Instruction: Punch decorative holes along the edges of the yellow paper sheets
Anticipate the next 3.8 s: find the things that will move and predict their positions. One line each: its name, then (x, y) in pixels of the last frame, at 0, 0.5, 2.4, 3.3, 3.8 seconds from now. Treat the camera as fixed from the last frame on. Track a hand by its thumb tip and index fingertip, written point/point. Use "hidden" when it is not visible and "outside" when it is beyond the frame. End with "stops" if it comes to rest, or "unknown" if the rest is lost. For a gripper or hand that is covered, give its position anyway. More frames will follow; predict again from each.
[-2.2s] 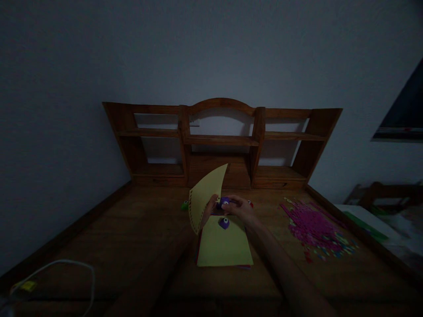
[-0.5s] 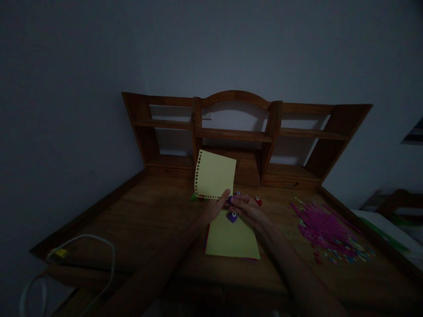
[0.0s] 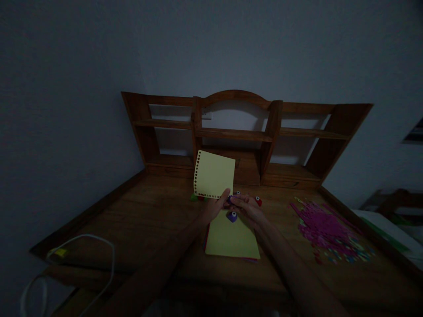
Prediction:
yellow paper sheet with punched edges: (214, 175) (215, 175) (210, 186) (212, 188) (213, 189)

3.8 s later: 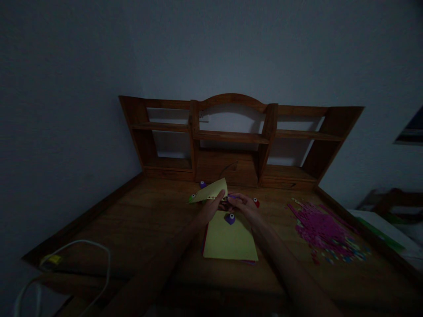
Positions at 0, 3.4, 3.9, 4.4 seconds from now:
yellow paper sheet with punched edges: (211, 191) (218, 190) (222, 176) hidden
purple craft punch: (231, 198) (241, 197) (243, 197) (240, 193)
right hand: (230, 199)/(229, 196) (243, 187)/(238, 195) (245, 188)/(242, 196) (244, 188)/(241, 192)

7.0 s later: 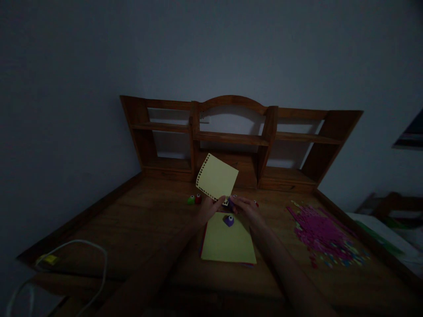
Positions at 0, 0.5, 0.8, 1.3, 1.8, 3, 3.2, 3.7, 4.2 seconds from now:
yellow paper sheet with punched edges: hidden (221, 181) (220, 182) (223, 182) (221, 182) (220, 194) (224, 192) stops

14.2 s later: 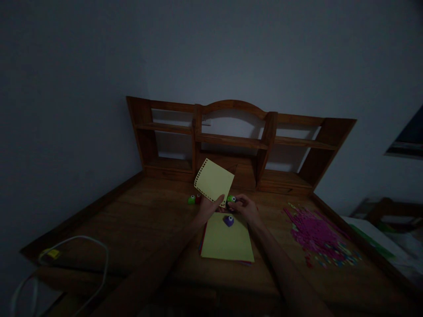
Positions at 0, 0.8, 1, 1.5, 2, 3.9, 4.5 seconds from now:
yellow paper sheet with punched edges: hidden (213, 181) (213, 182) (213, 184) (215, 185) (222, 183) (227, 181)
green craft punch: (231, 200) (230, 201) (230, 201) (230, 200) (228, 202) (226, 208) (227, 205)
right hand: (230, 204)/(234, 201) (229, 206)/(235, 202) (229, 205)/(236, 201) (230, 204)/(236, 203) (229, 206)/(232, 201) (227, 202)/(225, 204) (229, 203)/(231, 207)

